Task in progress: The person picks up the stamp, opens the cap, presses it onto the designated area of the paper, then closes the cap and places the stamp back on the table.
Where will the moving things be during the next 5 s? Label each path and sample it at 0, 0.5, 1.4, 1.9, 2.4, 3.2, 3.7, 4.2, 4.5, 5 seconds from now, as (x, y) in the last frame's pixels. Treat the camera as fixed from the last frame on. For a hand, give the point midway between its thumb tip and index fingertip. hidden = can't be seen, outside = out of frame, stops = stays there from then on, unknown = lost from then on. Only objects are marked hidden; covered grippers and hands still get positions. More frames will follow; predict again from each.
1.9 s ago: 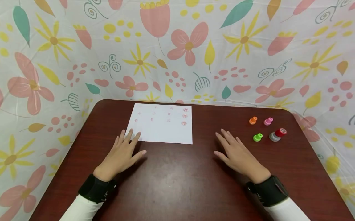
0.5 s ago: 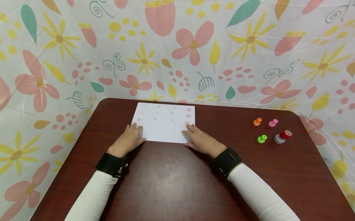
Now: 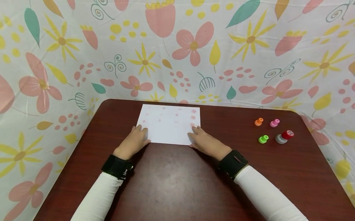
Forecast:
white paper sheet with stamp marks: (170, 123) (177, 125) (190, 126) (198, 126) (203, 126) stops
left hand: (153, 139) (160, 141) (174, 142) (182, 141) (187, 142) (189, 141) (188, 137) (183, 143) (180, 147) (180, 146)
right hand: (196, 140) (203, 141) (217, 143) (225, 143) (231, 144) (233, 143) (253, 121) (264, 117) (263, 120) (261, 123)

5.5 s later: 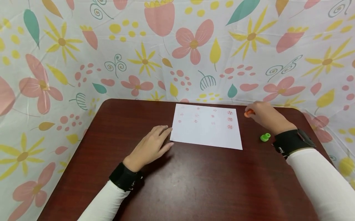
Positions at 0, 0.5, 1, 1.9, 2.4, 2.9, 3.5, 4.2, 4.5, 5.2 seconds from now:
orange stamp: (250, 113) (225, 115) (206, 124) (198, 129) (197, 130) (197, 130) (200, 129) (191, 126) (185, 124) (180, 128)
orange stamp cap: (246, 115) (220, 116) (200, 125) (191, 129) (190, 130) (190, 130) (184, 127) (169, 120) (167, 118) (165, 117)
left hand: (177, 136) (179, 127) (194, 127) (199, 130) (198, 131) (197, 131) (191, 128) (175, 120) (173, 119) (171, 119)
right hand: (253, 116) (229, 117) (210, 127) (201, 132) (201, 132) (200, 132) (204, 131) (194, 127) (187, 126) (183, 128)

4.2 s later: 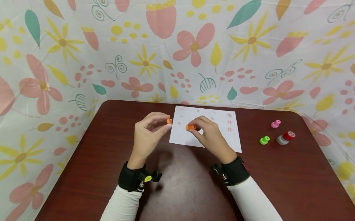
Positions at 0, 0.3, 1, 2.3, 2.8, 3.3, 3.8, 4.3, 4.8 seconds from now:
orange stamp: (191, 128) (185, 126) (180, 129) (178, 131) (178, 131) (178, 130) (188, 120) (198, 121) (198, 122)
orange stamp cap: (169, 122) (167, 120) (165, 119) (165, 119) (165, 120) (163, 119) (166, 120) (176, 123) (187, 122)
left hand: (176, 122) (174, 121) (171, 121) (171, 120) (171, 121) (169, 119) (173, 121) (182, 125) (195, 124)
right hand: (194, 130) (187, 128) (183, 130) (183, 132) (183, 133) (182, 130) (190, 123) (202, 122) (202, 123)

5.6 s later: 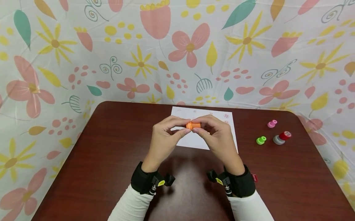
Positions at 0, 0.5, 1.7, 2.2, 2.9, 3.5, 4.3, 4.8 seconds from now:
orange stamp: (195, 125) (191, 125) (150, 107) (142, 108) stops
orange stamp cap: (188, 126) (186, 127) (148, 108) hidden hidden hidden (143, 113) (143, 113)
left hand: (196, 126) (195, 125) (156, 108) (149, 108) (148, 108) (149, 106) (169, 129) (181, 144)
right hand: (198, 127) (198, 127) (203, 125) (201, 126) (202, 126) (228, 121) (257, 128) (262, 138)

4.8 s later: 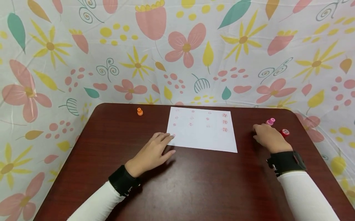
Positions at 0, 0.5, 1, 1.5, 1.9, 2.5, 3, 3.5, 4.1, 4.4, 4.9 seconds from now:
green stamp: (260, 137) (259, 135) (258, 133) (241, 124) (218, 123) (207, 125) (204, 127) (202, 127) (202, 128) (202, 128) (196, 127)
green stamp cap: (258, 139) (257, 137) (257, 135) (235, 125) (213, 123) (199, 125) (198, 126) (195, 127) (194, 128) (190, 126) (177, 119)
left hand: (179, 144) (181, 147) (181, 145) (187, 133) (199, 127) (206, 125) (206, 127) (204, 128) (203, 129) (198, 126) (186, 119)
right hand: (260, 136) (263, 137) (262, 134) (242, 126) (223, 123) (210, 126) (208, 128) (206, 129) (206, 130) (206, 130) (200, 129)

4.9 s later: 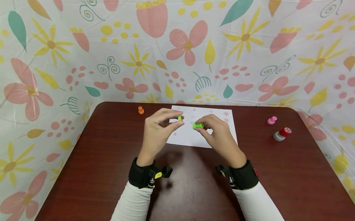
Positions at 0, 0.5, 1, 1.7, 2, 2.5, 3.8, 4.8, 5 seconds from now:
green stamp: (199, 126) (195, 127) (192, 130) (191, 134) (189, 133) hidden hidden (202, 118) (202, 120)
right hand: (201, 128) (197, 129) (196, 132) (196, 132) (197, 133) (197, 133) (196, 133) (204, 121) (205, 122)

